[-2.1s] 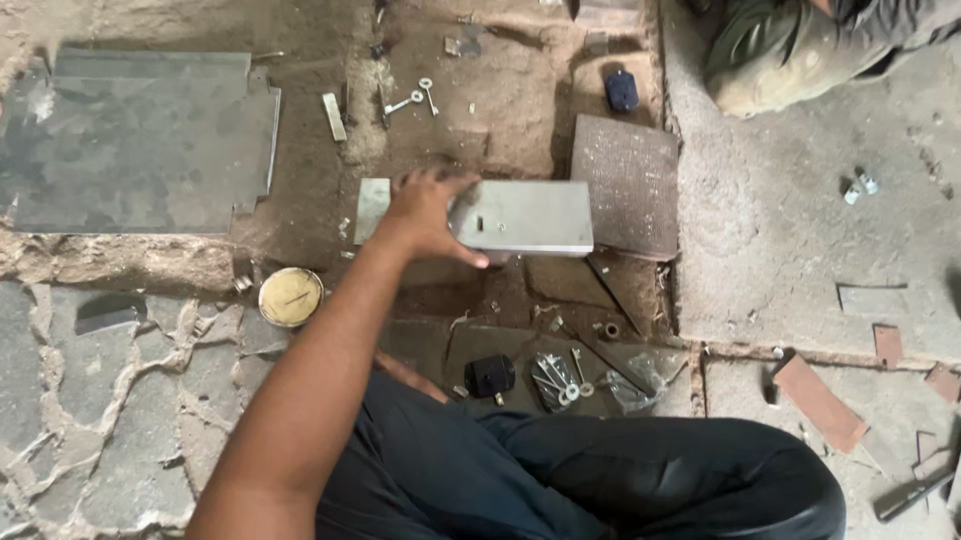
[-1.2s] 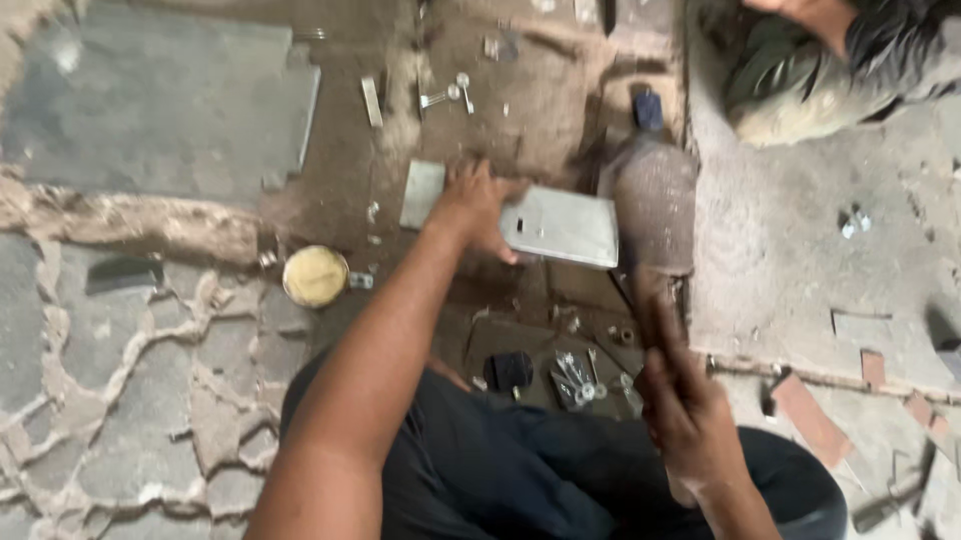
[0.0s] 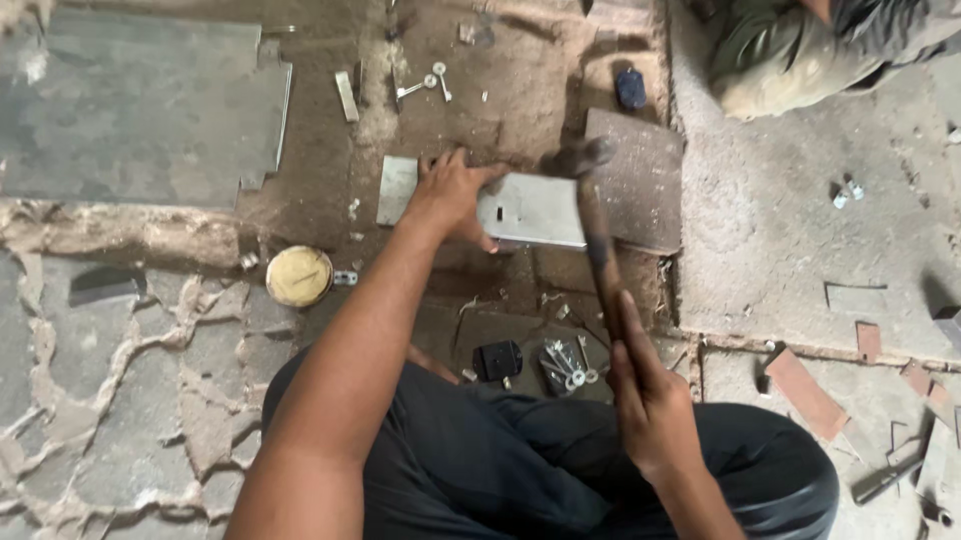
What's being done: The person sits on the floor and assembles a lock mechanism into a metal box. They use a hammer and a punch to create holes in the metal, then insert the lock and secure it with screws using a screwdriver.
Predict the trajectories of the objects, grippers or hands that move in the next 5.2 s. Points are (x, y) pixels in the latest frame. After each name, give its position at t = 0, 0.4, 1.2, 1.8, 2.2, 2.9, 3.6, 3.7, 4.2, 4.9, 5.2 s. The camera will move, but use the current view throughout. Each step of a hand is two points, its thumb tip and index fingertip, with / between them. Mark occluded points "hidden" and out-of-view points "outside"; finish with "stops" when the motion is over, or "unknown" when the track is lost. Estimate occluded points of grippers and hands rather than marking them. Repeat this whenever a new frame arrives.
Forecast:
rectangular metal box panel with keyhole: (486, 204) (494, 202) (544, 199) (539, 214) (539, 213) (539, 219) (541, 212) (542, 216) (560, 146) (445, 228) (466, 247)
ball-peen hammer with wooden handle: (607, 278) (599, 287) (686, 308) (670, 309) (576, 313) (620, 283) (570, 300) (570, 300) (702, 273) (663, 329) (663, 329)
black lock mechanism: (497, 360) (497, 360) (497, 360) (497, 360) (497, 360) (497, 360) (497, 360) (497, 360) (479, 371) (455, 387) (510, 310)
left hand: (488, 255)/(505, 168) (488, 256)/(504, 169) (535, 251)/(529, 153) (506, 267)/(505, 161) (506, 260)/(510, 168) (503, 258)/(512, 168) (500, 261)/(512, 173) (498, 261)/(509, 174) (527, 225)/(494, 134) (400, 164)/(429, 186) (434, 175)/(441, 223)
right hand: (608, 349)/(619, 296) (603, 347)/(613, 293) (689, 349)/(685, 351) (676, 350)/(669, 352) (595, 381)/(598, 329) (623, 342)/(626, 300) (585, 360)/(586, 313) (582, 352)/(584, 304) (712, 326)/(740, 289) (465, 385)/(456, 339) (505, 329)/(526, 300)

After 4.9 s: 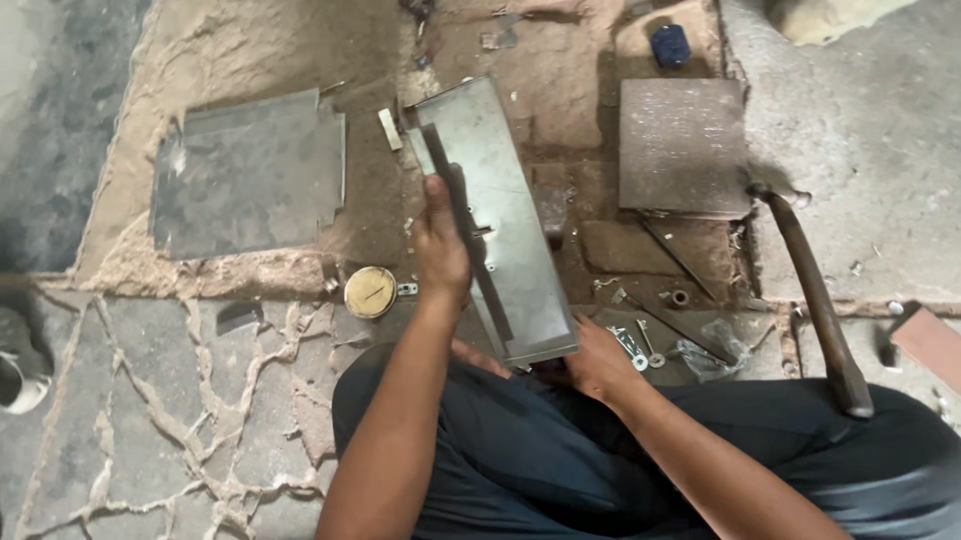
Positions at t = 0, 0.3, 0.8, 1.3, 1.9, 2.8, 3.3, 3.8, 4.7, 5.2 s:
rectangular metal box panel with keyhole: (491, 225) (518, 239) (600, 302) (601, 277) (606, 277) (596, 267) (622, 249) (601, 270) (592, 266) (591, 268)
black lock mechanism: (550, 369) (594, 291) (599, 289) (581, 294) (589, 289) (568, 276) (576, 271) (578, 280) (575, 276) (568, 280)
left hand: (435, 179)/(475, 189) (472, 179)/(496, 220) (585, 242)/(583, 265) (604, 270)/(594, 256) (605, 278)/(595, 250) (614, 265)/(606, 246) (629, 268)/(622, 247) (608, 270)/(596, 243) (594, 269)/(589, 245) (597, 272)/(590, 253)
right hand: (552, 367)/(537, 324) (579, 311)/(601, 280) (588, 289)/(619, 258) (600, 317)/(636, 221) (593, 318)/(643, 229) (605, 298)/(633, 228) (639, 313)/(666, 247) (595, 307)/(610, 243) (581, 306)/(598, 246) (586, 307)/(603, 246)

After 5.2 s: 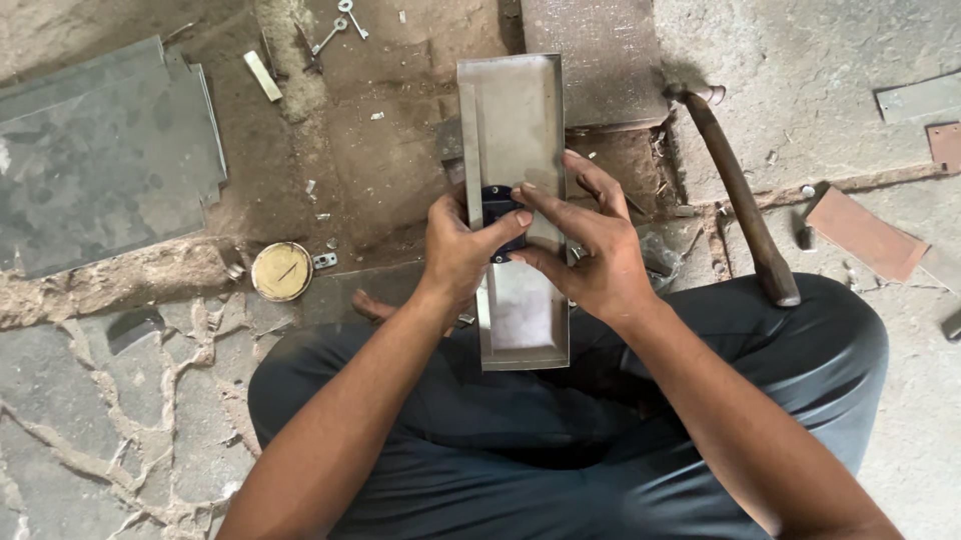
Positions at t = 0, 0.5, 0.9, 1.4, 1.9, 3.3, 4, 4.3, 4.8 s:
rectangular metal box panel with keyhole: (517, 213) (508, 217) (460, 173) (480, 191) (507, 203) (541, 166) (512, 208) (545, 195) (570, 157)
black lock mechanism: (505, 222) (496, 226) (456, 205) (473, 213) (491, 204) hidden hidden hidden hidden
small metal rivet: hidden hidden hidden (902, 290) hidden hidden hidden hidden (607, 170)
left hand: (523, 218)/(514, 195) (517, 220)/(509, 198) (486, 201)/(448, 160) (498, 205)/(468, 170) (512, 208)/(471, 157) (512, 238)/(456, 113) (470, 217)/(501, 136) (485, 234)/(443, 174) (457, 199)/(498, 213)
right hand: (516, 260)/(521, 189) (507, 263)/(509, 187) (813, 217)/(850, 186) (894, 291)/(909, 290) (811, 216)/(801, 171) (525, 222)/(521, 211) (581, 187)/(577, 196) (621, 167)/(612, 175) (650, 187)/(630, 160)

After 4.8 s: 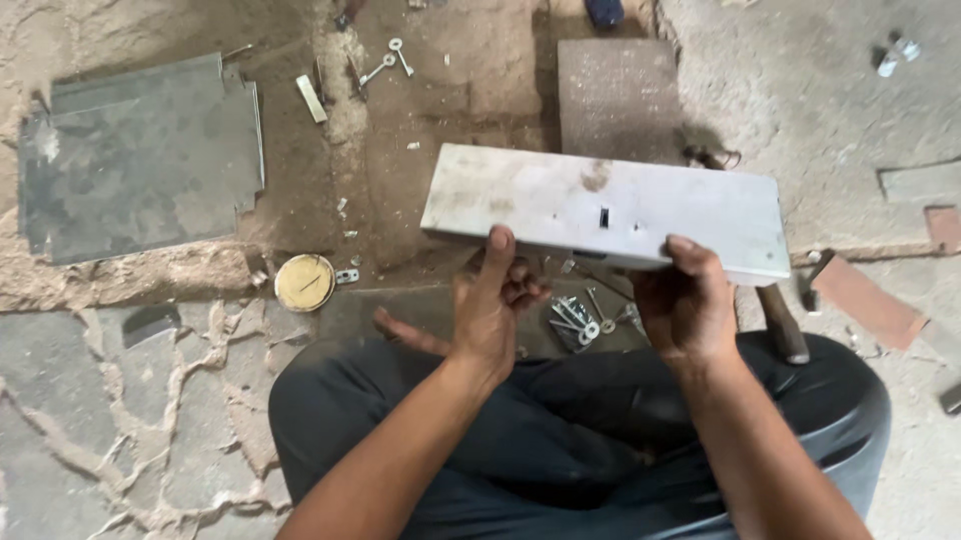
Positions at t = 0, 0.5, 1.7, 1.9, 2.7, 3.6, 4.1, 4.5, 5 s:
rectangular metal box panel with keyhole: (604, 212) (610, 241) (465, 150) (448, 139) (456, 173) (454, 174) (461, 172) stops
ball-peen hammer with wooden handle: (760, 270) (760, 270) (760, 270) (760, 270) (760, 270) (760, 270) (637, 275) (536, 270) (558, 247)
small metal rivet: (637, 226) (657, 272) hidden hidden hidden (484, 181) (489, 179) hidden hidden
left hand: (499, 238)/(528, 256) (500, 272)/(503, 241) (409, 183)/(412, 157) (404, 162)/(405, 151) (422, 187)/(427, 183) (447, 193)/(440, 188) (451, 191)/(448, 188) (452, 196)/(450, 193) (448, 190)/(446, 186)
right hand: (676, 245)/(655, 219) (709, 291)/(666, 272) (514, 165)/(529, 139) (486, 150)/(529, 130) (482, 175)/(503, 163) (660, 244)/(697, 175) (637, 319)/(648, 281) (559, 313)/(565, 257) (590, 306)/(589, 248)

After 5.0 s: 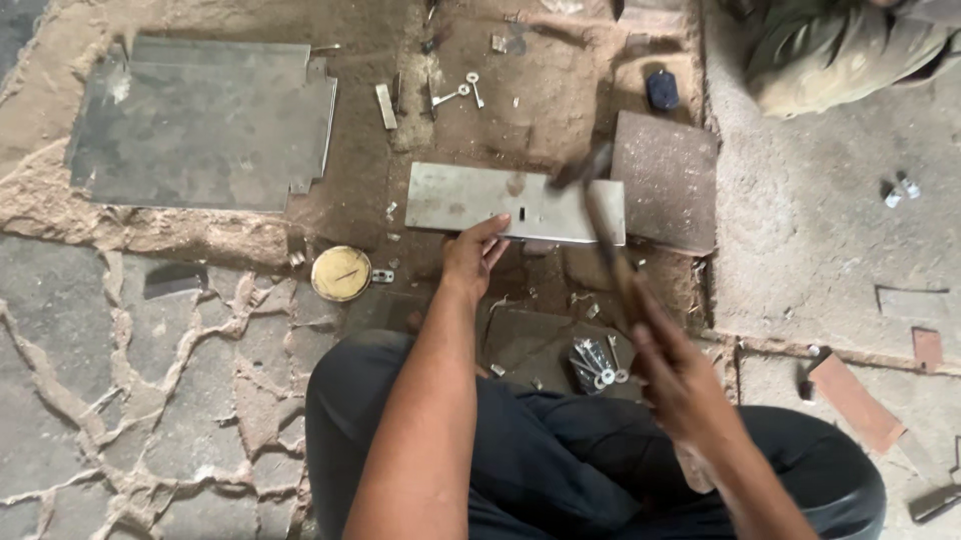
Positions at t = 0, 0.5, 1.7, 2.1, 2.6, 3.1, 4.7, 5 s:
rectangular metal box panel with keyhole: (515, 206) (507, 179) (505, 199) (506, 196) (510, 191) (509, 193) (611, 212) (560, 167)
ball-peen hammer with wooden handle: (626, 285) (679, 212) (650, 251) (628, 264) (629, 254) (600, 282) (711, 309) (711, 309)
left hand: (501, 214)/(495, 210) (496, 210)/(491, 205) (493, 212)/(485, 210) (491, 211)/(485, 208) (494, 211)/(486, 207) (490, 211)/(482, 206) (559, 271)/(549, 231) (534, 201)/(512, 202)
right hand: (643, 344)/(646, 293) (673, 325)/(688, 266) (654, 316)/(662, 260) (636, 325)/(648, 270) (623, 318)/(629, 269) (620, 328)/(620, 279) (723, 339)/(713, 302) (883, 410)/(894, 418)

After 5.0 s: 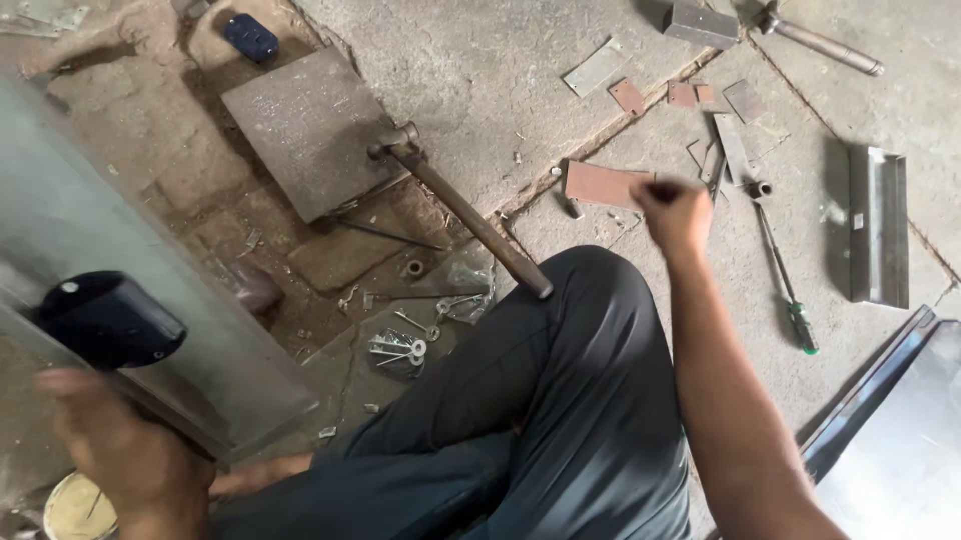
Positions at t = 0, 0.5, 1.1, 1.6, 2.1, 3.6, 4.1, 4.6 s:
rectangular metal box panel with keyhole: (120, 285) (124, 321) (133, 312) (136, 269) (155, 262) (134, 295) (157, 273) (156, 260)
black lock mechanism: (111, 320) (111, 328) (142, 336) (184, 310) (211, 322) (189, 337) (211, 331) (219, 330)
small metal rivet: (69, 287) (68, 298) (89, 316) (136, 293) (172, 310) (147, 323) (172, 319) (182, 320)
left hand: (100, 367)/(126, 349) (61, 377)/(102, 348) (102, 386)/(168, 355) (178, 368)/(198, 341) (215, 382)/(203, 347) (189, 394)/(197, 361) (217, 390)/(201, 364) (225, 387)/(194, 355)
right hand: (629, 188)/(641, 185) (611, 236)/(621, 233) (430, 287)/(419, 272) (224, 359)/(224, 345) (242, 355)/(246, 342) (239, 373)/(244, 357) (249, 370)/(252, 357) (253, 371)/(252, 357)

